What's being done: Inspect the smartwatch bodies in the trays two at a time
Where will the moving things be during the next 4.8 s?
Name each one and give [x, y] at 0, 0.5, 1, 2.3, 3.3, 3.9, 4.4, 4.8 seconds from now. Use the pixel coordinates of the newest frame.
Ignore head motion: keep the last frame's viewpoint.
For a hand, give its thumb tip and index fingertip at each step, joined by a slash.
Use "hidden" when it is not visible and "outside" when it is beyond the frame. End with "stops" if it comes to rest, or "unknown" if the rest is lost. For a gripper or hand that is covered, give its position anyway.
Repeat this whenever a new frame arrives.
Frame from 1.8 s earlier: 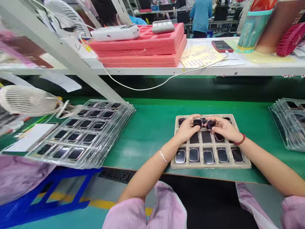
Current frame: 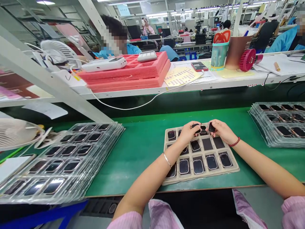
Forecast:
left hand: [201, 126]/[202, 126] [200, 131]/[204, 126] [202, 125]/[201, 118] [203, 130]/[205, 126] [202, 132]/[205, 127] [204, 130]/[206, 128] [201, 133]/[204, 128] [200, 133]/[203, 127]
right hand: [211, 122]/[209, 125] [208, 129]/[205, 128] [211, 127]/[207, 121] [212, 126]/[208, 127] [209, 131]/[207, 127] [209, 128]/[207, 129] [210, 131]/[206, 128] [209, 133]/[205, 128]

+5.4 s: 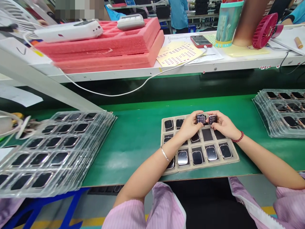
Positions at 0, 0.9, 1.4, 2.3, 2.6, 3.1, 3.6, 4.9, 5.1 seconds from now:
left hand: [204, 123]/[205, 113] [202, 120]/[205, 116] [203, 120]/[206, 116] [200, 121]/[203, 115] [201, 123]/[203, 115] [200, 122]/[203, 115] [199, 125]/[203, 114] [196, 126]/[203, 114] [196, 126]/[204, 114]

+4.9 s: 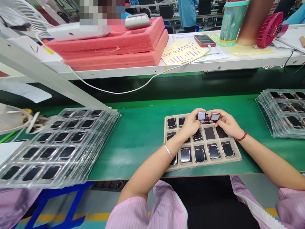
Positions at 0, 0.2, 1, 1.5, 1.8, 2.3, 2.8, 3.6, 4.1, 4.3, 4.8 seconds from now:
left hand: [199, 124]/[206, 113] [198, 125]/[206, 113] [202, 122]/[206, 111] [203, 122]/[206, 112] [204, 121]/[206, 114] [207, 117]/[206, 118] [204, 117]/[207, 112] [207, 117]/[207, 117] [204, 121]/[206, 112] [203, 119]/[206, 113] [204, 124]/[208, 115]
right hand: [216, 124]/[210, 113] [216, 125]/[209, 113] [213, 121]/[209, 113] [214, 121]/[209, 114] [214, 120]/[209, 114] [215, 118]/[211, 118] [214, 120]/[213, 119] [214, 120]/[212, 120] [215, 119]/[211, 116] stops

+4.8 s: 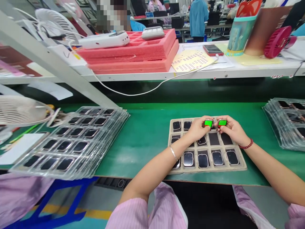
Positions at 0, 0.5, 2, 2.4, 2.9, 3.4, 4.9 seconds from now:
black-screen smartwatch body: [222, 123] [221, 125] [220, 122] [221, 121] [226, 118] [222, 124] [220, 126]
left hand: [207, 129]/[212, 120] [207, 129]/[212, 117] [208, 129]/[209, 116] [207, 114]/[212, 118] [206, 114]/[211, 119] [209, 128]/[213, 116] [210, 128]/[213, 119]
right hand: [218, 128]/[216, 120] [218, 129]/[215, 120] [217, 128]/[216, 114] [221, 127]/[218, 114] [230, 113]/[218, 119] [217, 129]/[216, 121] [216, 131]/[214, 124]

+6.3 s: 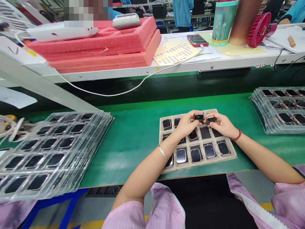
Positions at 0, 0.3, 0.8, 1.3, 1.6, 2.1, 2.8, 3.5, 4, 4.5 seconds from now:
black-screen smartwatch body: [199, 118] [199, 118] [200, 117] [199, 117] [198, 116] [194, 110] [214, 117] [283, 177] [233, 193] hidden
black-screen smartwatch body: [211, 120] [211, 120] [211, 119] [211, 119] [211, 118] [210, 119] [183, 178] hidden hidden hidden
left hand: [199, 123]/[203, 115] [200, 122]/[203, 115] [200, 122]/[204, 114] [198, 124]/[203, 112] [201, 123]/[201, 109] [194, 105]/[198, 110] [217, 114]/[216, 119] [286, 179]/[282, 179] unknown
right hand: [208, 124]/[204, 118] [209, 122]/[205, 119] [208, 124]/[205, 117] [208, 124]/[205, 117] [208, 124]/[205, 116] [209, 124]/[205, 116] [181, 196]/[172, 185] unknown

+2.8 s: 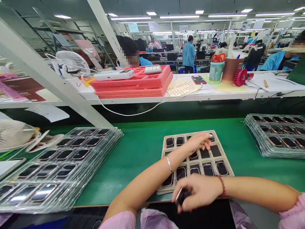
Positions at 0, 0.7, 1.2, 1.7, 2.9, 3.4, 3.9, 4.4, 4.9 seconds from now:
black-screen smartwatch body: [211, 136] [277, 197] [218, 185] [173, 221] [195, 136] [192, 135] [188, 133] [193, 137] [192, 136]
black-screen smartwatch body: [182, 195] hidden hidden hidden [207, 137] [205, 136] [203, 135] stops
left hand: [213, 133]/[213, 138] [276, 196]/[278, 201] [203, 206]/[242, 183] outside/[202, 194] [197, 138]/[198, 132] unknown

